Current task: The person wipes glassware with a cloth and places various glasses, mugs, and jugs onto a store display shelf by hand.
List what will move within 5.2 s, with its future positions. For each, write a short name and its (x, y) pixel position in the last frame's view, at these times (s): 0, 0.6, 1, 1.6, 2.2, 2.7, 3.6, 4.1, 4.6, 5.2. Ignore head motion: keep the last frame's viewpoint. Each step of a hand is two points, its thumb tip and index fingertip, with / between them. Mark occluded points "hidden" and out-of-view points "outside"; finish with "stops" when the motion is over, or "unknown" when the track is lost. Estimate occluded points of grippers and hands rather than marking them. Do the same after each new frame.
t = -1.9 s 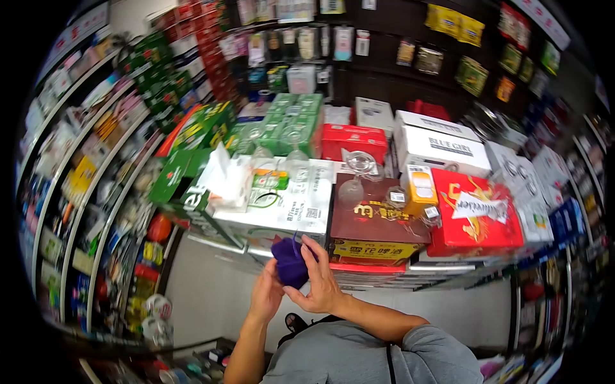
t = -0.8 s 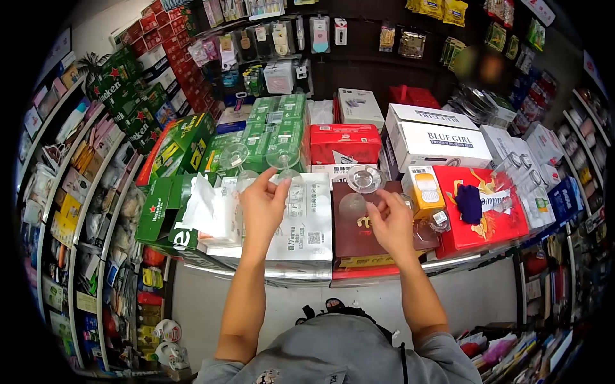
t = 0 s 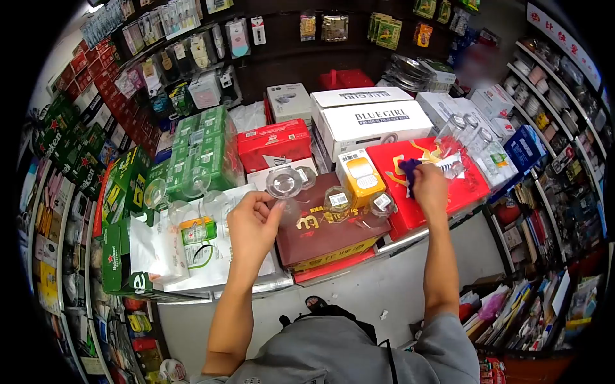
purple cloth: (410, 173) (369, 263) (329, 233) (244, 343) outside (232, 371) outside (217, 382) outside (202, 383)
large clear wine glass: (285, 195) (286, 199) (266, 225) (225, 322) (234, 382) (236, 357) (239, 362) (179, 350) (217, 366) (207, 368)
left hand: (279, 208)/(267, 200) (296, 195)/(289, 167) (253, 211)/(244, 180) (200, 339)/(194, 300) outside/(205, 372) outside outside outside outside outside
right hand: (417, 171)/(419, 167) (397, 237)/(392, 233) (315, 275)/(310, 238) (252, 331)/(209, 320) outside/(228, 373) (215, 365)/(207, 359) outside outside outside outside/(174, 375)

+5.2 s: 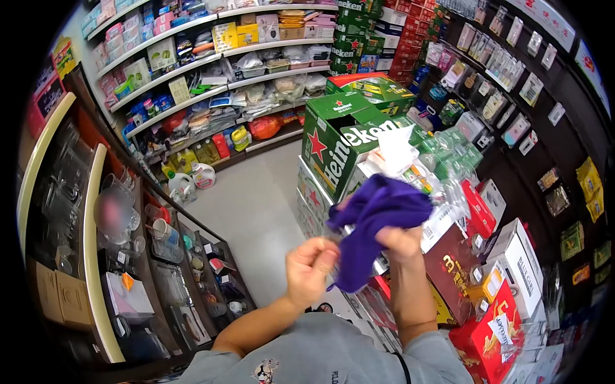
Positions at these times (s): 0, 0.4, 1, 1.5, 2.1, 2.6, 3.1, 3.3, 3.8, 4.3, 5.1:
purple cloth: (375, 221) (338, 247) (416, 239) (414, 254) (462, 248) (432, 184) (456, 207) (445, 226) (508, 277) (484, 326) (515, 309)
large clear wine glass: (377, 223) (369, 201) (416, 244) (436, 236) (458, 235) (435, 169) (459, 198) (434, 212) (416, 200) (422, 195) (406, 197)
left hand: (330, 254)/(334, 253) (307, 238)/(318, 238) (344, 268)/(355, 259) (388, 237)/(392, 240) (406, 232)/(413, 233) (360, 252)/(367, 255) (381, 220)/(381, 205) (412, 243)/(417, 203) (417, 206)/(422, 190) (423, 201)/(427, 189) (409, 201)/(411, 187)
right hand: (370, 234)/(368, 192) (312, 257)/(330, 218) (412, 244)/(401, 224) (391, 257)/(411, 241) (459, 232)/(459, 231) (426, 160)/(432, 174) (447, 191)/(448, 197) (429, 211)/(430, 211) (498, 280)/(499, 263) (476, 329)/(479, 315) (523, 310)/(532, 310)

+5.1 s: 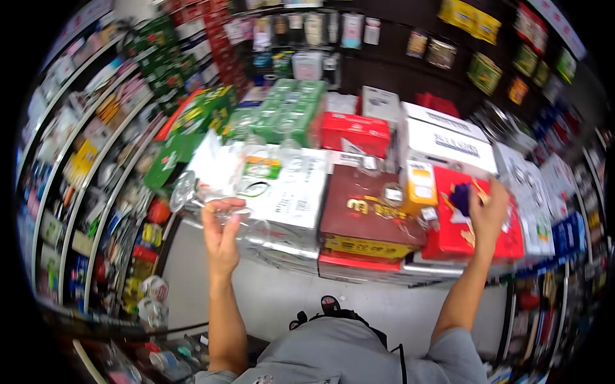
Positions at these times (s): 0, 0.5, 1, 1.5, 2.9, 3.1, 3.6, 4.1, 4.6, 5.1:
large clear wine glass: (229, 215) (196, 268) (148, 318) hidden hidden hidden hidden hidden hidden hidden
small clear wine glass: (289, 144) (289, 144) (299, 140) (66, 319) hidden hidden hidden hidden hidden hidden
left hand: (234, 216)/(226, 203) (180, 264)/(197, 263) (141, 316)/(155, 307) unknown
right hand: (477, 188)/(487, 180) (284, 146)/(290, 135) (333, 124)/(325, 111) (62, 302)/(59, 296) unknown

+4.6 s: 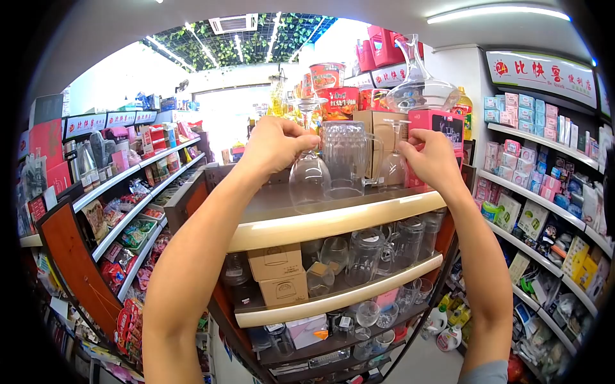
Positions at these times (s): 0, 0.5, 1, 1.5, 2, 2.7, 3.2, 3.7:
left hand: (315, 142)/(307, 144) (327, 140)/(314, 145) (316, 147)/(303, 147) (315, 144)/(297, 145) (142, 334)/(104, 310) unknown
right hand: (403, 145)/(410, 144) (435, 150)/(440, 136) (418, 162)/(417, 138) (414, 177)/(414, 153) (368, 378)/(354, 358) outside outside outside

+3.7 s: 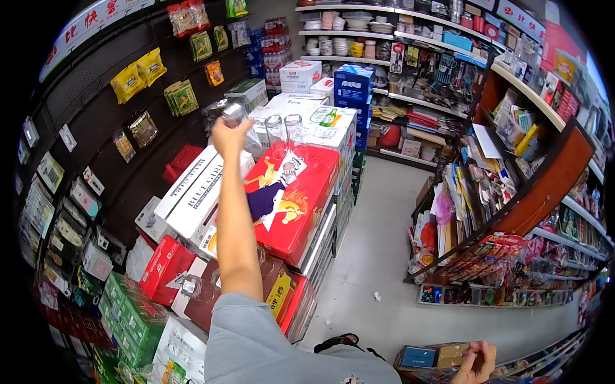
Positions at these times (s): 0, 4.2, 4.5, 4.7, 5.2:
tall clear tumbler: (293, 132) hidden hidden hidden (295, 145)

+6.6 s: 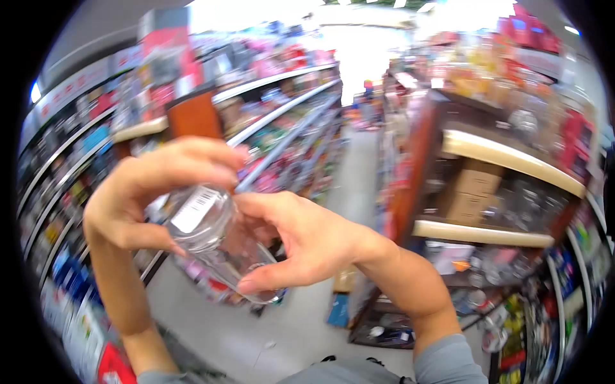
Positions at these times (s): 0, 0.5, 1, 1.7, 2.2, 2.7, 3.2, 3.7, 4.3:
tall clear tumbler: (226, 242) (492, 64) (472, 99) (495, 104) stops
tall clear tumbler: hidden hidden hidden hidden hidden hidden (88, 270) (488, 52) (453, 88)
left hand: (187, 264)/(222, 174) (510, 63)/(473, 32) (485, 94)/(473, 94) (511, 80)/(493, 61) (71, 265)/(47, 257) unknown
right hand: (250, 288)/(233, 238) (489, 63)/(499, 48) (509, 101)/(509, 82) (541, 207)/(543, 186) (300, 358)/(279, 351) (272, 359)/(262, 352) (201, 312)/(180, 264) (497, 76)/(512, 49) (560, 153)/(566, 119)

